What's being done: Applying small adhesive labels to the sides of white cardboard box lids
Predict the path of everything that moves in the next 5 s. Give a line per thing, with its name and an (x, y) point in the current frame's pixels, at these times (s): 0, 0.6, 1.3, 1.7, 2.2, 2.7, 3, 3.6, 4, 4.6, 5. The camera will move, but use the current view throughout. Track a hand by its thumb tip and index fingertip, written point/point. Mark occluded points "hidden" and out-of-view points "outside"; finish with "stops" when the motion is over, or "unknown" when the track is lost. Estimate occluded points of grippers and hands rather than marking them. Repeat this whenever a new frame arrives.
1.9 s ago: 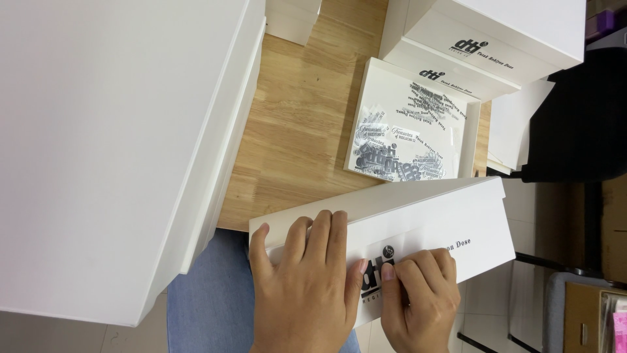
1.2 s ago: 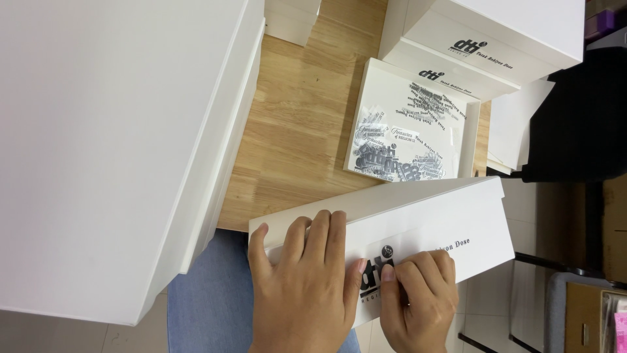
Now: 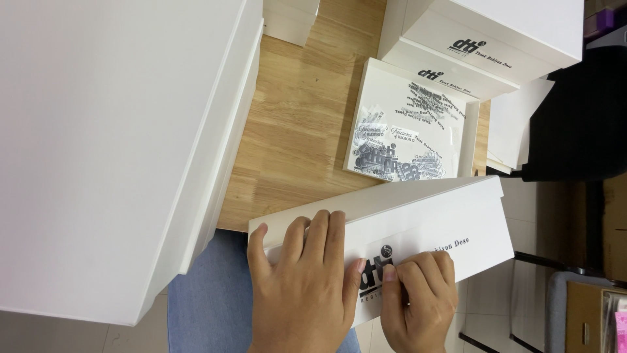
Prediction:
right hand: (396, 264)/(393, 288) (394, 261)/(395, 286) (392, 261)/(392, 280) (392, 261)/(391, 277) stops

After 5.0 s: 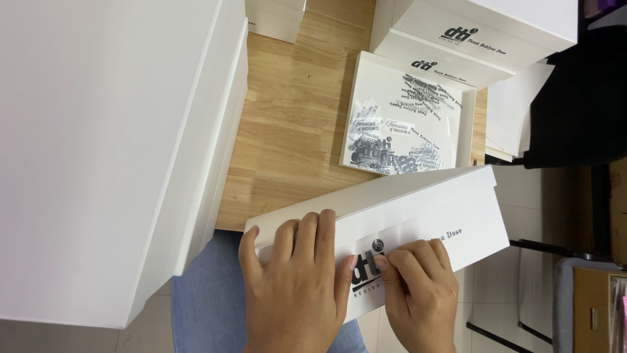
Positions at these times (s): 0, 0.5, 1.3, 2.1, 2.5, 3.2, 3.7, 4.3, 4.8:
white cardboard box with dti logo: (376, 238) (377, 239) (377, 240) (388, 240) (390, 240) (399, 244) (418, 242) stops
left hand: (349, 253)/(324, 215) (349, 254)/(325, 216) (349, 255)/(326, 218) (355, 253)/(331, 215) (360, 251)/(333, 211) (367, 255)/(324, 220) (357, 254)/(336, 216) stops
right hand: (383, 253)/(386, 268) (384, 253)/(387, 270) (390, 253)/(391, 272) (397, 253)/(406, 284) (400, 255)/(406, 280) (393, 264)/(402, 281) (387, 257)/(398, 266) (387, 250)/(403, 265) (386, 250)/(403, 264)

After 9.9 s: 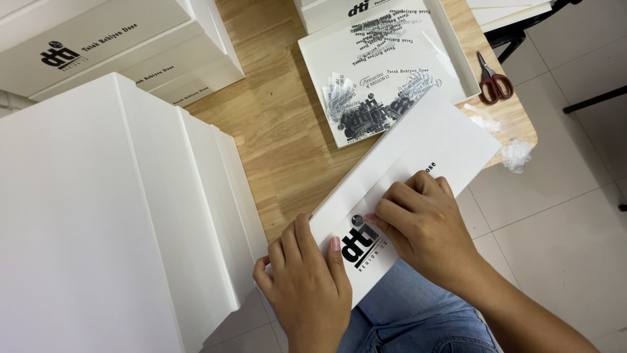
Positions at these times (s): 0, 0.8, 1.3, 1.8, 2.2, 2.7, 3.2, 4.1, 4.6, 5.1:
right hand: (367, 212)/(385, 222) (365, 212)/(384, 220) (363, 212)/(383, 218) (361, 211)/(377, 216) (364, 236)/(380, 227) (354, 238)/(378, 237) (365, 225)/(392, 235) (376, 220)/(401, 238) stops

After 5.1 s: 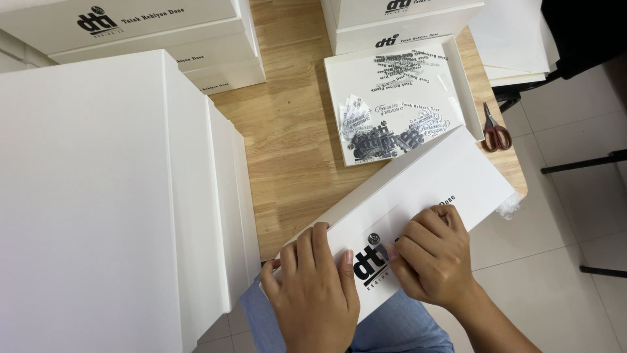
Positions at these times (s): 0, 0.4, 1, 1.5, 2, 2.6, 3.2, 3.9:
right hand: (392, 240)/(405, 257) (393, 240)/(408, 257) (395, 244)/(408, 259) (394, 246)/(410, 264) (395, 246)/(411, 266) (391, 236)/(413, 256) (386, 236)/(407, 253) (383, 236)/(397, 245)

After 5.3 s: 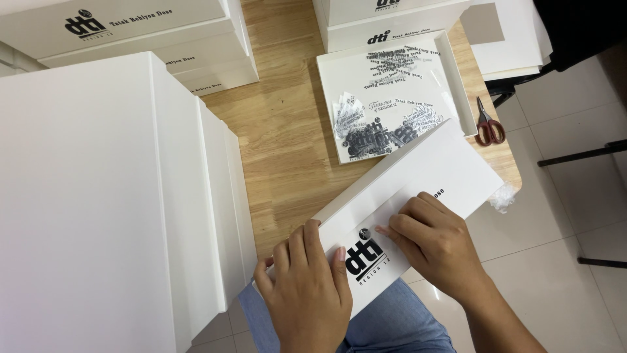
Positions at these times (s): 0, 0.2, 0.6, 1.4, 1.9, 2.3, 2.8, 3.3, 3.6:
white cardboard box with dti logo: (388, 216) (388, 216) (387, 217) (388, 216) (388, 216) (389, 217) (385, 225) (381, 236) (380, 262)
clear label transfer film: (390, 213) (389, 213) (389, 211) (391, 208) (391, 208) (394, 208) (398, 211) (403, 216) (437, 216)
left hand: (337, 247)/(316, 224) (337, 246)/(315, 223) (337, 246)/(315, 223) (338, 247)/(316, 223) (337, 247)/(317, 223) (338, 247)/(318, 226) (338, 250)/(315, 224) (335, 254)/(313, 234) (352, 273)/(317, 240)
right hand: (380, 224)/(394, 232) (379, 223)/(395, 229) (381, 225)/(387, 222) (386, 219)/(393, 218) (386, 217)/(393, 217) (389, 216)/(395, 216) (401, 222)/(403, 226) (411, 207)/(418, 222) (454, 214)/(457, 230)

